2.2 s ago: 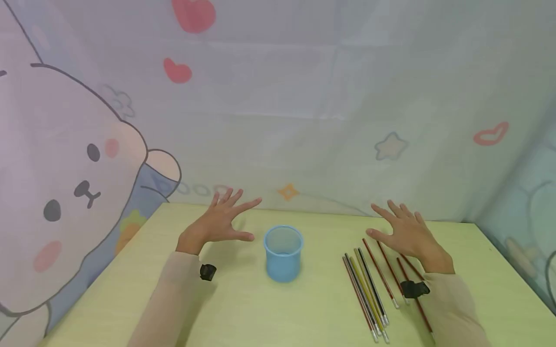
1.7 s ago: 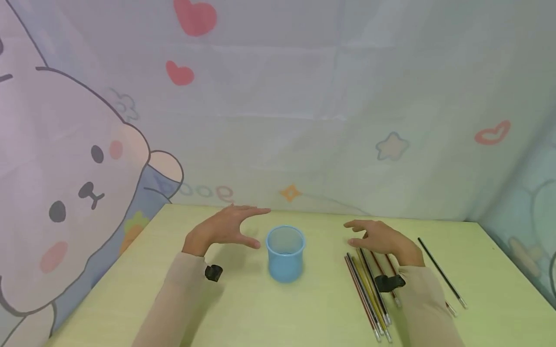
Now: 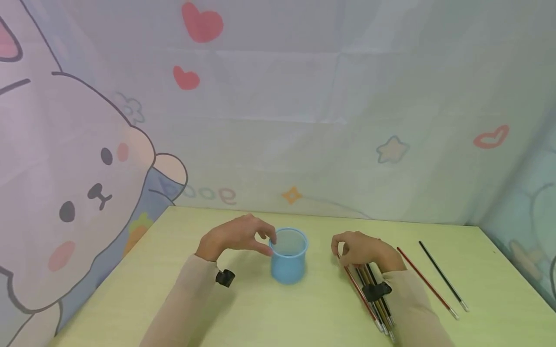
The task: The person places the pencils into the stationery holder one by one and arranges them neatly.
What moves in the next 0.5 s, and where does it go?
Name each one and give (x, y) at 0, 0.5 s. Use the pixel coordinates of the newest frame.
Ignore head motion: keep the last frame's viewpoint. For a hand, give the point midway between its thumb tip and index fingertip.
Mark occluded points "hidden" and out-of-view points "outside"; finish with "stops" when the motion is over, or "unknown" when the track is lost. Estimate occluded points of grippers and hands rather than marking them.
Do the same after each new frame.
red striped pencil: (361, 293) (297, 291)
right hand: (333, 253) (325, 243)

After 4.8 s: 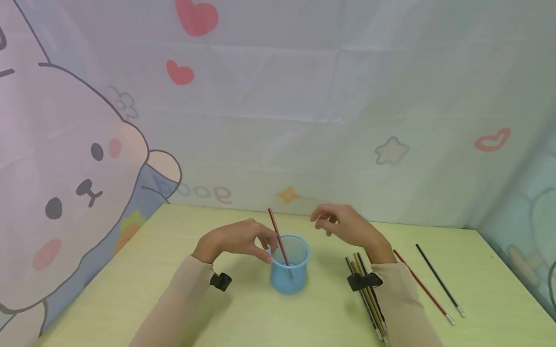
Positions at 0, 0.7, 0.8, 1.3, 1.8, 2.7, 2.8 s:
black striped pencil: (364, 299) (364, 299) (364, 299) (364, 299) (364, 297) (346, 264) (343, 259)
right hand: (311, 221) (338, 246) (339, 248) (335, 254) (334, 253) (337, 219) (338, 214)

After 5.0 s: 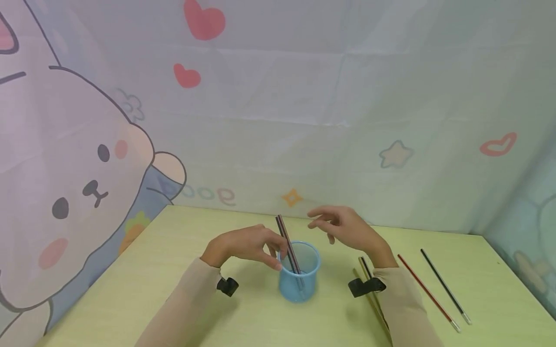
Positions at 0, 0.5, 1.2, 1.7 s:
right hand: (308, 218) (337, 241) (347, 263) (345, 266)

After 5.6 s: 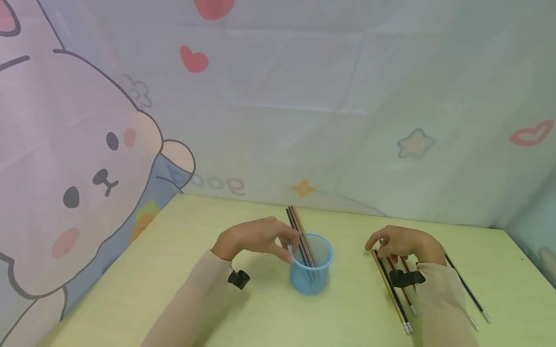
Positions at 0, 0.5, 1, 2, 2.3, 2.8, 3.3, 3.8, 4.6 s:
yellow pencil: (390, 292) (385, 297) (368, 278) (330, 232) (316, 241) (309, 247) stops
right hand: (363, 248) (354, 256) (342, 236) (325, 195) (307, 211) (303, 222) (306, 222) (333, 219) (367, 249)

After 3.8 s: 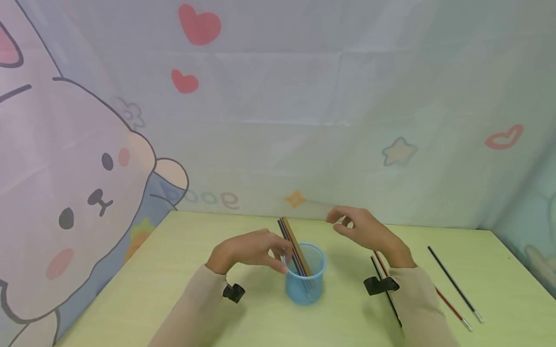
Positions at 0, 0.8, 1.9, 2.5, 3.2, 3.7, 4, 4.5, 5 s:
black striped pencil: (388, 296) (388, 296) (367, 276) (339, 238) (320, 237) (307, 248) (302, 251) stops
right hand: (325, 222) (359, 250) (339, 238) (334, 201) (315, 203) (297, 222) (296, 224) (313, 216) (350, 232)

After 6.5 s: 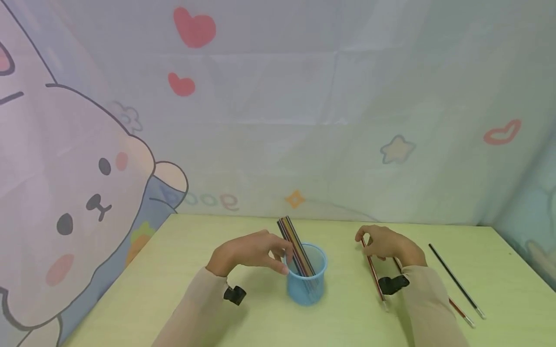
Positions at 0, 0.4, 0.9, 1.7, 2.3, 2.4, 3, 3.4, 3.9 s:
red pencil: (374, 270) (356, 241) (338, 211) (306, 244) (302, 252) stops
right hand: (353, 243) (344, 214) (335, 191) (298, 225) (296, 226) (301, 223) (344, 221) (365, 230) (383, 245)

